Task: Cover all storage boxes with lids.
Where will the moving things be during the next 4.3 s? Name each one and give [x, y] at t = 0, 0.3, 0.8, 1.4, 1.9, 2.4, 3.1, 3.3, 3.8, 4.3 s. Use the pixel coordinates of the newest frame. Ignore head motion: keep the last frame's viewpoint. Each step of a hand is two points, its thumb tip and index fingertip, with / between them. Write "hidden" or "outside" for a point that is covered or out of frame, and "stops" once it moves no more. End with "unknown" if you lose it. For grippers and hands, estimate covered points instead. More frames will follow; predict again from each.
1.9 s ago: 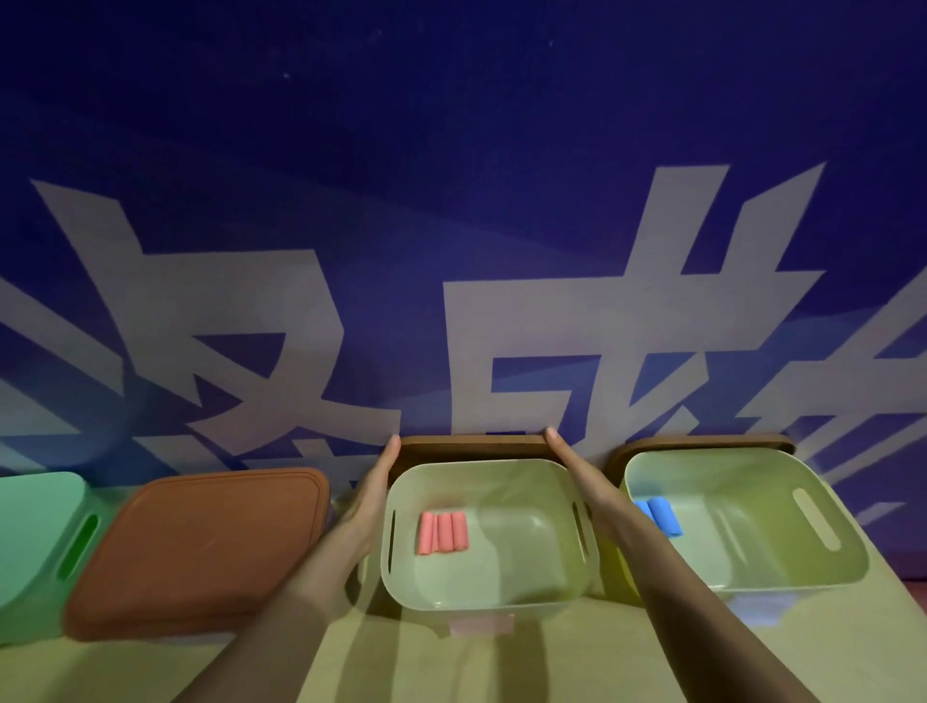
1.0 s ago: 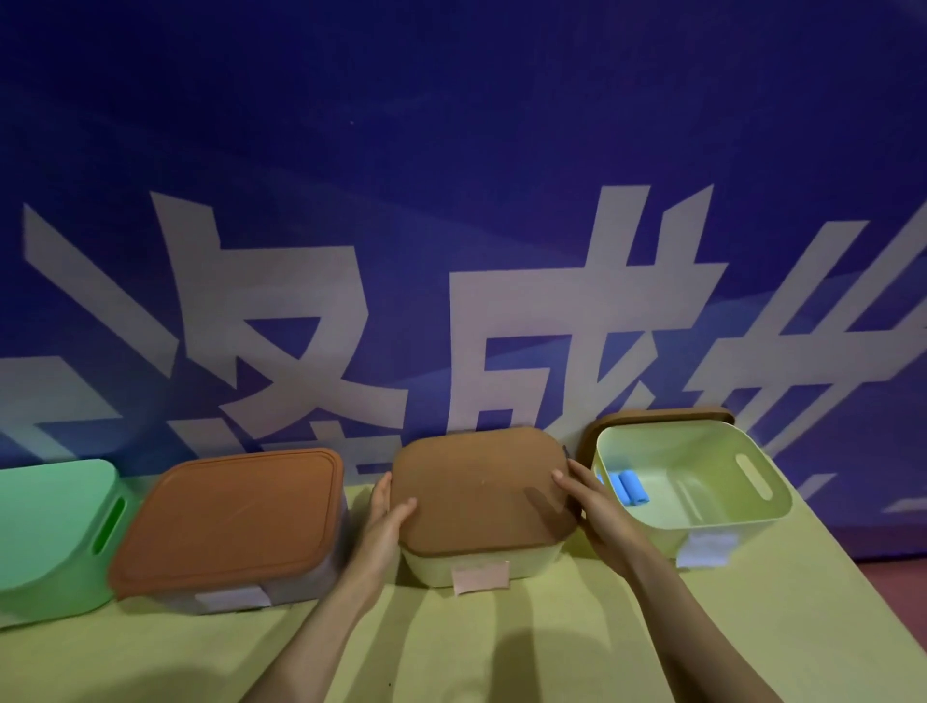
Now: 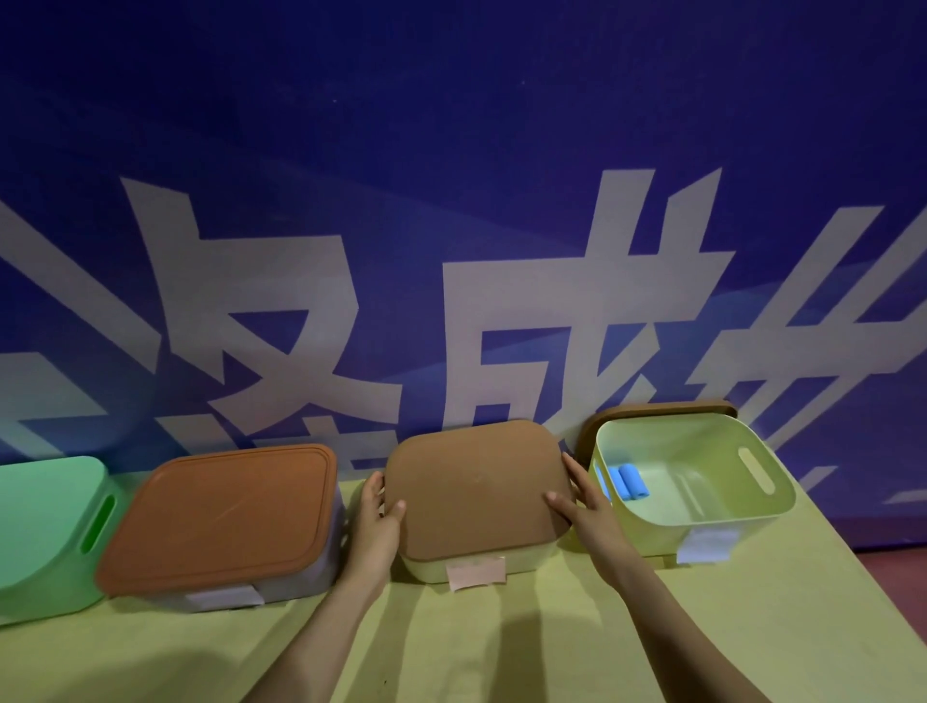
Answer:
brown lid: [655, 410] [655, 410] [655, 410] [655, 410] [655, 410] [665, 410] [652, 410] [664, 404] [709, 398] [703, 457]
left hand: [402, 501]/[380, 470] [421, 485]/[397, 460] [403, 443]/[395, 460] [406, 439]/[399, 451] [504, 432]/[488, 417] [619, 408]/[602, 423] [612, 410]/[638, 431] [625, 398]/[643, 424] [660, 379]/[657, 394] [650, 460]/[606, 442]
right hand: [546, 492]/[560, 454] [538, 467]/[551, 444] [537, 421]/[529, 435] [543, 425]/[536, 443] [583, 405]/[581, 411] [751, 391]/[740, 412] [731, 395]/[709, 416] [747, 387]/[723, 406] [818, 371]/[767, 383] [789, 439]/[769, 431]

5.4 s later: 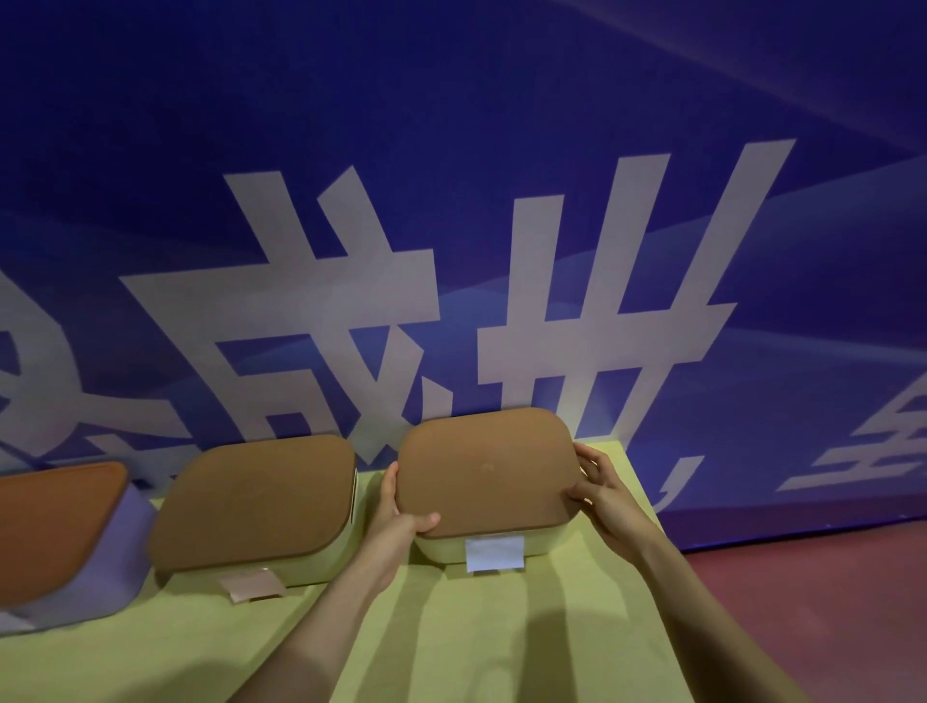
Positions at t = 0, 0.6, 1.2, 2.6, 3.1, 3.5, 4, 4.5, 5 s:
brown lid: [488, 470] [487, 473] [488, 478] [498, 445] stops
left hand: [438, 522]/[398, 463] [459, 507]/[401, 430] [411, 424]/[406, 437] outside unknown
right hand: [568, 490]/[568, 447] [559, 434]/[555, 440] [536, 412]/[547, 426] outside unknown

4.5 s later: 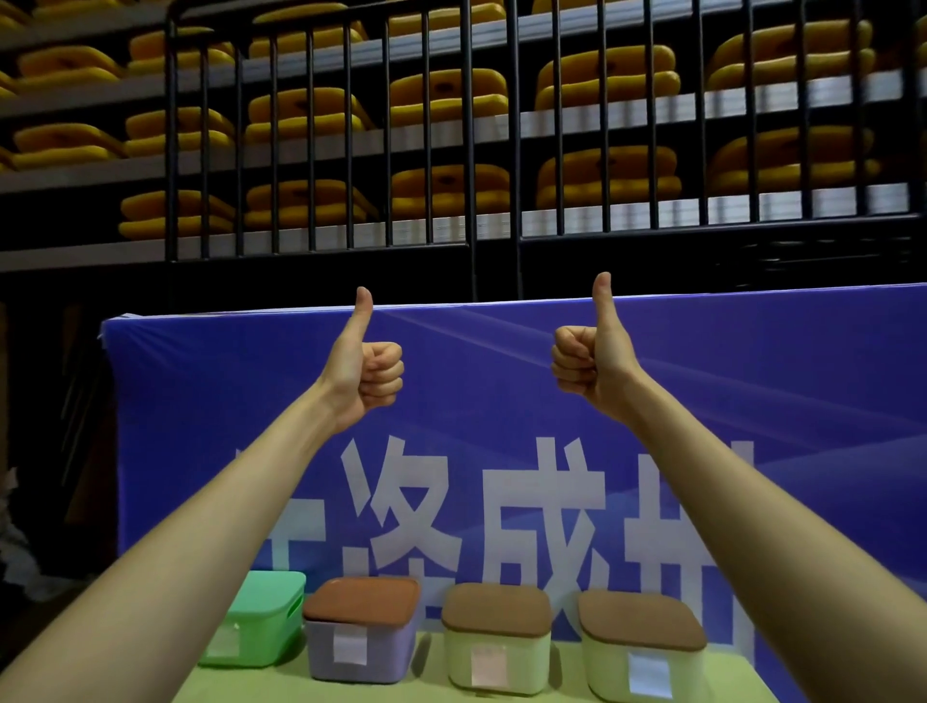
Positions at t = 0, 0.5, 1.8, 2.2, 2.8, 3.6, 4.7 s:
orange lid: [362, 600] [362, 600] [362, 600] [365, 610] [368, 630] stops
left hand: [371, 294]/[370, 369] [372, 303]/[370, 373] [344, 493]/[339, 494] [311, 580]/[309, 586] [310, 617]/[304, 619] [305, 612]/[304, 605] [315, 612]/[314, 590]
right hand: [595, 279]/[586, 356] [579, 287]/[572, 358] [422, 474]/[435, 475] [380, 564]/[406, 558] [385, 599]/[415, 581] [409, 589]/[425, 588] [415, 570]/[417, 589]

